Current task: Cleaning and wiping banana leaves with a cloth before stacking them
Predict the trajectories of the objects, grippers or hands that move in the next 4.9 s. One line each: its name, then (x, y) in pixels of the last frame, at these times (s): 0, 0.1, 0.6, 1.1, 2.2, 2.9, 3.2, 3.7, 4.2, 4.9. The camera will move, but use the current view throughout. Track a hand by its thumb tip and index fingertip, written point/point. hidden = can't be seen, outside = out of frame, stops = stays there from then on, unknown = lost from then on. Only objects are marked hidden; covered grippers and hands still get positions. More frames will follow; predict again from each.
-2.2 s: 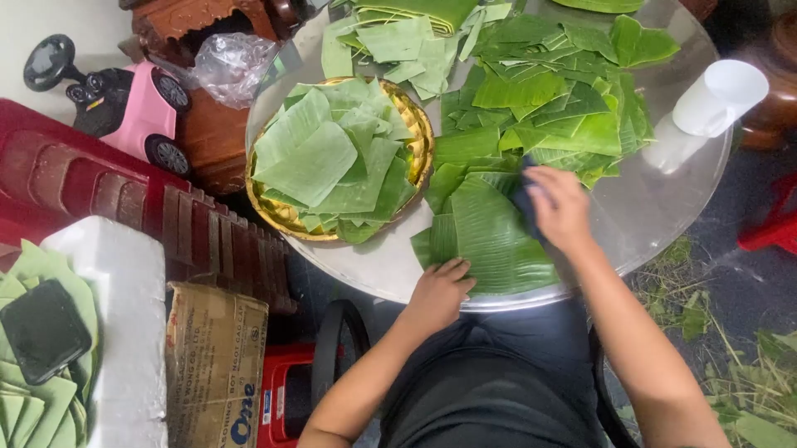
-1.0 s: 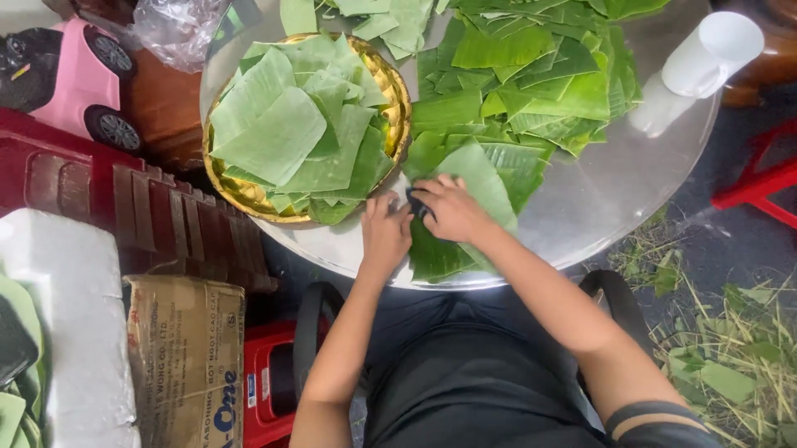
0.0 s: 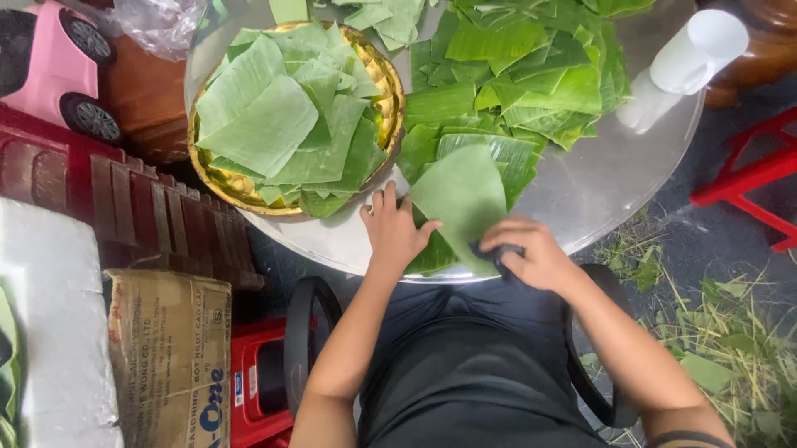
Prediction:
dark blue cloth: (496, 255) (480, 233) (496, 167) (414, 205) (437, 208) (462, 219) (435, 210) (462, 230) (456, 163) (429, 174)
tapered banana leaf piece: (463, 202) (464, 211) (469, 219) (476, 215) (472, 212) (456, 193) (463, 187) (455, 195) (456, 215) (459, 210)
right hand: (506, 251)/(482, 251) (480, 224)/(462, 214) (505, 176)/(496, 160) (420, 217)/(417, 209) (450, 225)/(430, 213) (470, 214)/(447, 214) (445, 232)/(433, 223) (472, 229)/(453, 228) (462, 171)/(453, 158) (435, 180)/(426, 165)

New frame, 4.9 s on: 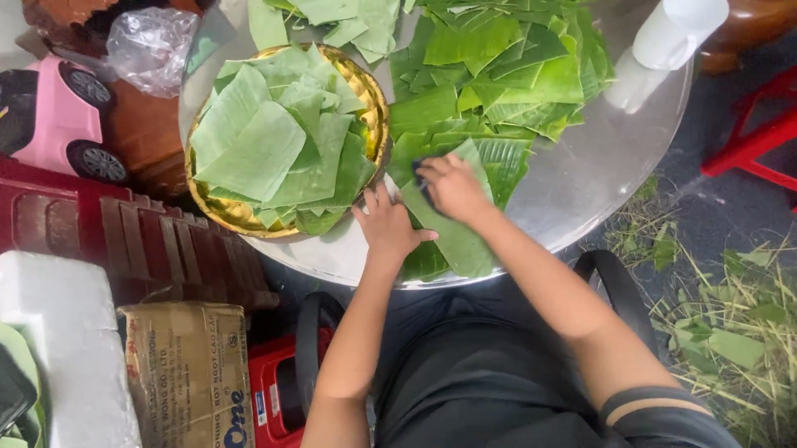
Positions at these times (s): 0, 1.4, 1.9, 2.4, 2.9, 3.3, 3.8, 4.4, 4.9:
dark blue cloth: (423, 180) (500, 261) (591, 258) (587, 261) (562, 240) (411, 234) (552, 224) (608, 219) (604, 220)
tapered banana leaf piece: (456, 214) (457, 205) (456, 207) (429, 153) (468, 233) (478, 230) (465, 237) (358, 144) (280, 132)
left hand: (433, 238)/(395, 196) (436, 227)/(406, 206) (429, 220)/(408, 194) (401, 173)/(417, 168) (434, 273)/(420, 252) (408, 263)/(409, 257) (415, 259)/(400, 241) (276, 161)/(274, 149) (324, 196)/(331, 199)
right hand: (430, 185)/(419, 172) (505, 285)/(491, 267) (601, 240)/(591, 229) (595, 245)/(588, 231) (559, 240)/(557, 218) (417, 247)/(405, 234) (552, 223)/(554, 204) (615, 203)/(618, 191) (611, 204)/(614, 192)

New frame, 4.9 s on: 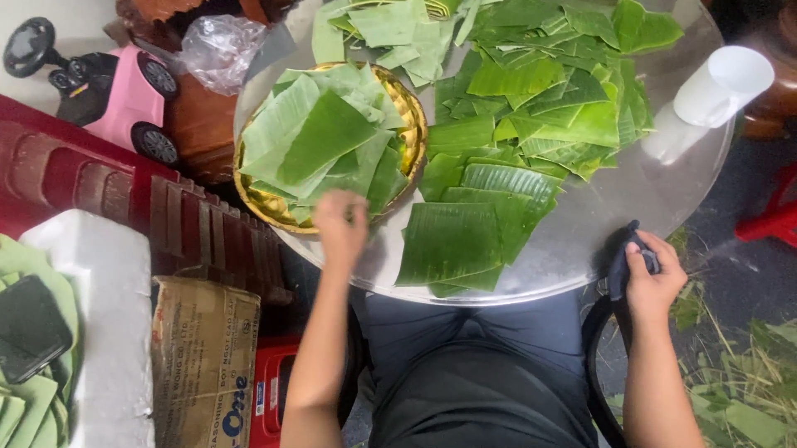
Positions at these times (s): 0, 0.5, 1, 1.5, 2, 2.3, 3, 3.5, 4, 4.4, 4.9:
dark blue cloth: (626, 261) (577, 251) (414, 254) (450, 213) (438, 233) (519, 202) (494, 191) (619, 255) (623, 251) (611, 258) (423, 223)
square banana leaf piece: (451, 243) (451, 243) (475, 232) (450, 239) (462, 240) (463, 242) (462, 241) (465, 240) (479, 225) (470, 227) (481, 217)
left hand: (357, 198)/(363, 202) (431, 282)/(430, 268) (418, 284)/(414, 277) (417, 284)/(413, 275) (417, 284)/(415, 276) (418, 281)/(416, 275) (419, 276)/(415, 277) (440, 221)/(451, 190) (470, 209)/(481, 213) (417, 254)/(427, 250) (417, 263)/(425, 246)
right hand: (635, 246)/(639, 235) (572, 247)/(579, 232) (419, 265)/(410, 248) (461, 234)/(449, 217) (444, 253)/(429, 236) (519, 213)/(513, 196) (495, 209)/(486, 194) (630, 249)/(631, 230) (635, 250)/(638, 232) (610, 243)/(597, 229) (427, 241)/(419, 233)

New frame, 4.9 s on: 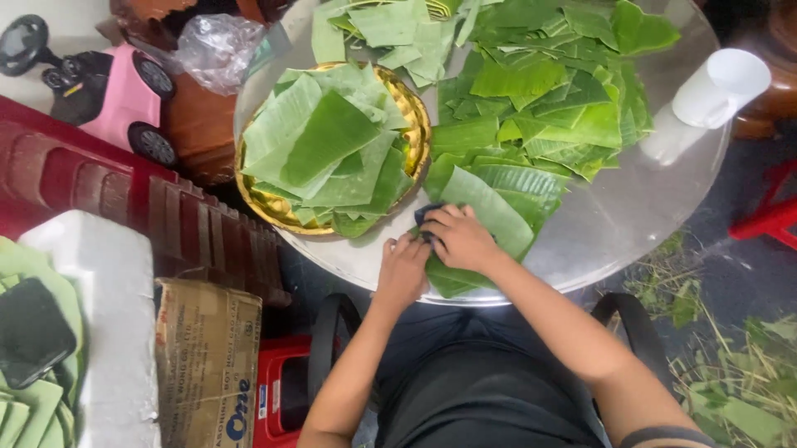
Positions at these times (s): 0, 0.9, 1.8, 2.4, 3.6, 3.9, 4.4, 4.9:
dark blue cloth: (428, 221) (512, 278) (461, 162) (442, 197) (495, 206) (522, 202) stops
square banana leaf piece: (488, 214) (474, 223) (470, 231) (479, 234) (469, 221) stops
left hand: (423, 261)/(430, 244) (439, 262)/(436, 249) (447, 271)/(443, 252) (444, 268)/(446, 255) (434, 277)/(448, 254) (441, 316)/(449, 313) (444, 315)/(449, 310) (433, 319)/(437, 317)
right hand: (433, 239)/(425, 231) (513, 273)/(495, 278) (466, 173)/(455, 158) (441, 209)/(438, 197) (494, 216)/(492, 202) (522, 203)/(522, 188) stops

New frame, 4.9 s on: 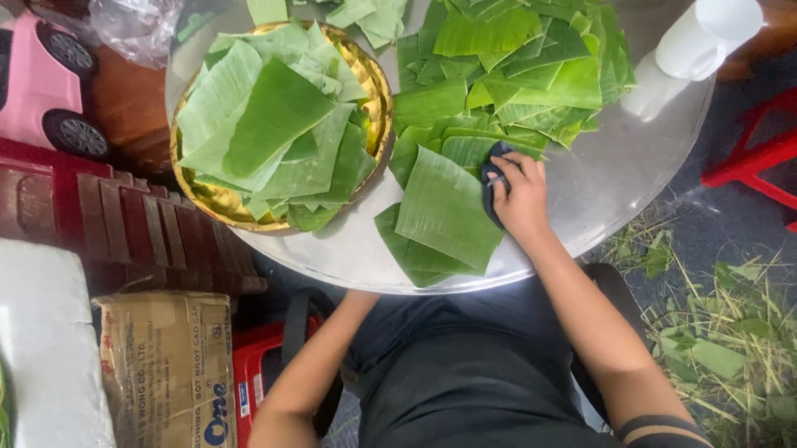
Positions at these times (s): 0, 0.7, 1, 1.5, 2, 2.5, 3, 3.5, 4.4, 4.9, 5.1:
dark blue cloth: (494, 178) (426, 212) (501, 182) (400, 210) (407, 214) (473, 271) (418, 213) (480, 215) (438, 171) (491, 149) (551, 181)
square banana leaf piece: (447, 209) (463, 206) (451, 212) (465, 209) (463, 206) (454, 212) (464, 213) (447, 220) (454, 231) (458, 225) (463, 225)
left hand: (411, 312)/(415, 309) (411, 250)/(412, 242) (409, 251)/(411, 243) (408, 253)/(412, 251) (408, 254)/(409, 247) (411, 253)/(410, 245) (409, 254)/(410, 246) (425, 245)/(411, 244) (427, 250)/(407, 226) (424, 245)/(402, 213) (409, 227)/(405, 214)
right hand: (495, 176)/(494, 160) (429, 230)/(421, 212) (496, 191)/(498, 175) (407, 225)/(397, 206) (415, 234)/(406, 227) (478, 288)/(464, 281) (425, 225)/(413, 204) (484, 229)/(474, 209) (449, 174)/(438, 162) (511, 130)/(504, 108) (565, 162)/(548, 149)

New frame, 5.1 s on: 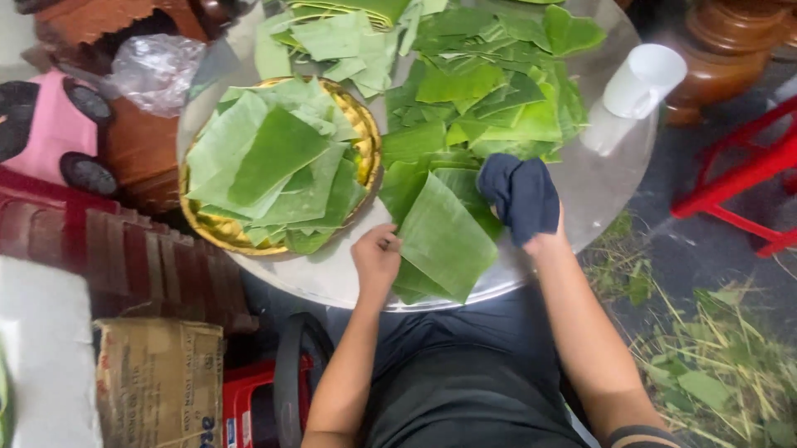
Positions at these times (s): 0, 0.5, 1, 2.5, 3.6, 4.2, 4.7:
dark blue cloth: (519, 195) (523, 217) (398, 229) (520, 223) (452, 270) (546, 233) (428, 252)
square banana leaf piece: (446, 238) (439, 224) (443, 222) (272, 167) (296, 185) stops
ribbed banana leaf piece: hidden (453, 258) (453, 258) (453, 258) (463, 240) (455, 211) (463, 220)
left hand: (397, 241)/(393, 229) (427, 275)/(435, 268) (427, 287)/(430, 279) (253, 205)/(255, 192) (424, 285)/(411, 271) (411, 251)/(429, 241) (431, 290)/(414, 241)
right hand: (530, 178)/(515, 168) (530, 201)/(531, 184) (401, 235)/(392, 221) (522, 222)/(514, 208) (462, 292)/(449, 278) (545, 226)/(547, 211) (434, 263)/(424, 249)

